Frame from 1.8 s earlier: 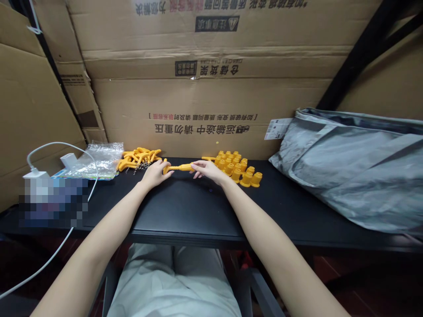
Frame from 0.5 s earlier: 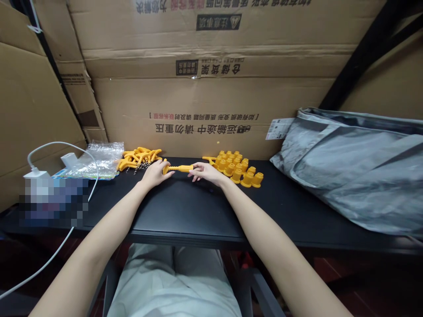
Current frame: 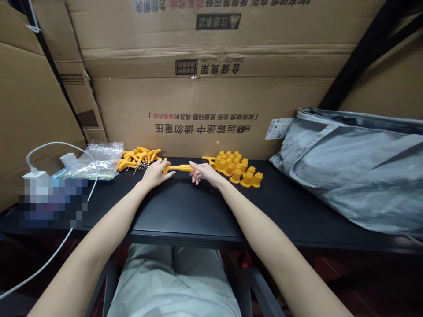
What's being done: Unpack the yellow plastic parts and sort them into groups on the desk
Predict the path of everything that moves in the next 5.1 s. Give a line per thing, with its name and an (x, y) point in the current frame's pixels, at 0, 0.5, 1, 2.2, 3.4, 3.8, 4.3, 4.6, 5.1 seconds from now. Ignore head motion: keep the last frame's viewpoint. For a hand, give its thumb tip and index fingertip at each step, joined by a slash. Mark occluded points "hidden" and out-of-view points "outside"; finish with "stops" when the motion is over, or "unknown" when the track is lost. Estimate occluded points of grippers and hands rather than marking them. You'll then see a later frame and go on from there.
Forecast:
yellow corkscrew with sleeve: (180, 168) (180, 169) (180, 169) (205, 159) stops
yellow plastic sleeve: hidden hidden hidden hidden (226, 173) (205, 173) (188, 173) stops
left hand: (174, 173)/(170, 166) (173, 173)/(170, 166) (173, 173)/(170, 166) (171, 172)/(172, 161) (169, 172)/(171, 165) (168, 171)/(171, 165) (167, 170)/(170, 163) (155, 162)/(158, 158) (131, 169)/(131, 162)
right hand: (188, 160)/(191, 175) (189, 160)/(189, 177) (187, 167)/(186, 170) (207, 166)/(203, 162) (225, 165)/(223, 165) (203, 178)/(200, 171) (185, 180)/(187, 176) stops

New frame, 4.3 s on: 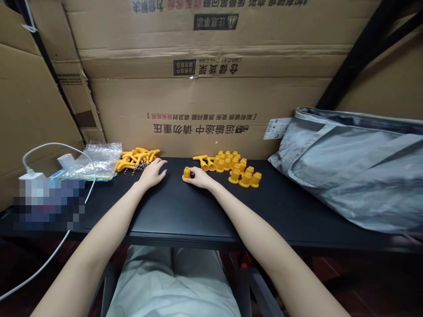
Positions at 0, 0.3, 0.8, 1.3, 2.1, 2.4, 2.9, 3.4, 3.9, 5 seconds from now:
yellow T-handle corkscrew: hidden hidden (120, 166) (122, 163) (164, 168) stops
left hand: (165, 170)/(168, 163) (154, 163)/(157, 158) (130, 170)/(129, 163) (133, 163)/(136, 160) (163, 170)/(165, 167) (166, 172)/(168, 168) stops
right hand: (184, 180)/(186, 176) (183, 179)/(185, 176) (183, 180)/(185, 177) (183, 180)/(184, 177) (197, 173)/(193, 167) (190, 173)/(187, 168) (186, 168)/(185, 169) (183, 169)/(186, 169) (184, 168)/(188, 172) (184, 174)/(188, 166)

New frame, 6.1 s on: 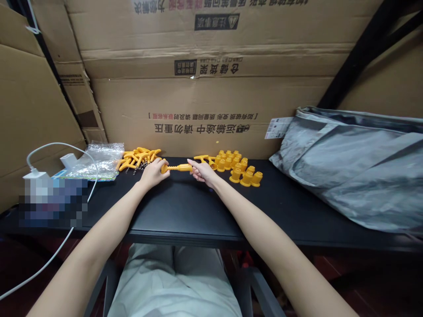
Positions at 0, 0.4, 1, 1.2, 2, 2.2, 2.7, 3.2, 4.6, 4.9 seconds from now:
yellow plastic sleeve: (184, 167) (184, 167) (187, 170) (187, 171) (181, 168) (183, 167) (196, 156) (195, 161) stops
yellow T-handle corkscrew: (168, 168) (167, 169) (169, 168) (170, 169) (165, 165) (168, 161) (189, 150) (190, 154) (192, 157) (192, 157)
yellow plastic sleeve: (235, 176) (235, 176) (235, 176) (235, 176) (235, 176) (235, 176) (235, 176) (235, 176) (227, 176) (198, 173)
left hand: (167, 171)/(168, 167) (166, 171)/(166, 167) (168, 171)/(169, 167) (168, 171)/(169, 167) (165, 168)/(167, 162) (165, 169)/(167, 155) (165, 169)/(167, 159) (165, 169)/(168, 159) (166, 171)/(169, 163) (165, 171)/(169, 164)
right hand: (186, 158)/(191, 171) (182, 174)/(182, 162) (182, 175)/(183, 173) (181, 175)/(183, 174) (179, 175)/(178, 167) (180, 173)/(180, 163) (193, 159)/(196, 155) (195, 165)/(198, 162) (223, 174)/(224, 171) (196, 178)/(196, 170)

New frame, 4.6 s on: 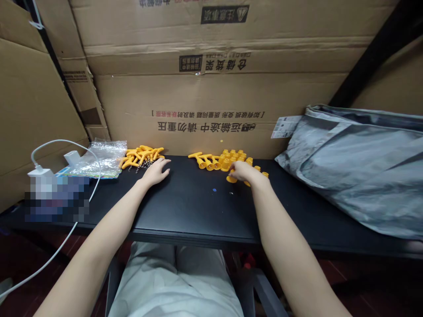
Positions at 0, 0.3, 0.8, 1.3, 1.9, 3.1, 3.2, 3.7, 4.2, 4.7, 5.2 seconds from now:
yellow plastic sleeve: (232, 175) (202, 172) (198, 173) (197, 173) (197, 173) (195, 174) (195, 173) (194, 171) (194, 170) stops
yellow T-handle corkscrew: hidden hidden hidden (124, 161) (125, 161) (169, 165) (169, 165) (173, 167) stops
left hand: (169, 170)/(172, 162) (169, 170)/(172, 162) (164, 162)/(166, 163) (137, 156)/(138, 156) (135, 169)/(134, 161) (168, 166)/(171, 164) (167, 166)/(170, 164) (173, 171)/(176, 161) (174, 172)/(176, 166) stops
right hand: (228, 173)/(228, 171) (199, 177)/(199, 169) (194, 178)/(199, 177) (194, 178)/(198, 178) (195, 178)/(198, 178) (199, 177)/(196, 171) (199, 176)/(196, 171) (196, 175)/(195, 170) (196, 175)/(194, 169) (193, 170)/(195, 167) (195, 168)/(198, 167)

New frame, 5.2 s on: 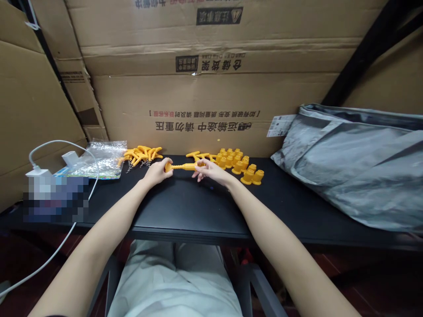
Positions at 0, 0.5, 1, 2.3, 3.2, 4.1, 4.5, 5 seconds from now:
yellow T-handle corkscrew: (172, 166) (172, 166) (172, 166) (171, 166) (185, 154) stops
yellow plastic sleeve: hidden hidden hidden hidden hidden (220, 161) (220, 170) (193, 171)
right hand: (192, 167)/(195, 166) (196, 156)/(194, 168) (192, 159)/(198, 168) (191, 168)/(191, 162) (194, 163)/(187, 161) (218, 159)/(218, 152) (218, 168)/(217, 165) (189, 177)/(191, 173)

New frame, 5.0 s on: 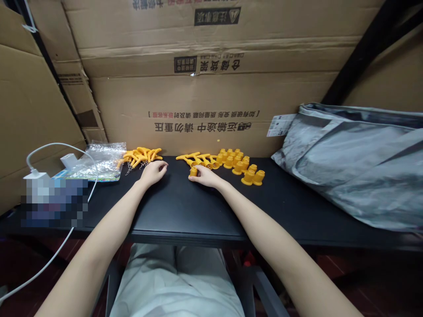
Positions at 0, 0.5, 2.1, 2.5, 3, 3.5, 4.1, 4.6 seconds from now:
yellow T-handle corkscrew: hidden (126, 162) (149, 157) (164, 165) (164, 167) (168, 170) (169, 170) (171, 171)
left hand: (165, 167)/(169, 167) (138, 169)/(138, 161) (152, 152)/(154, 153) (165, 162)/(164, 161) (162, 173)/(164, 166) (165, 174)/(167, 169) (165, 174)/(167, 169) (171, 175)/(172, 171)
right hand: (189, 178)/(191, 174) (189, 178)/(193, 176) (189, 178)/(192, 176) (196, 175)/(194, 169) (198, 175)/(194, 171) (197, 176)/(193, 171) (196, 175)/(192, 170) (189, 171)/(185, 167)

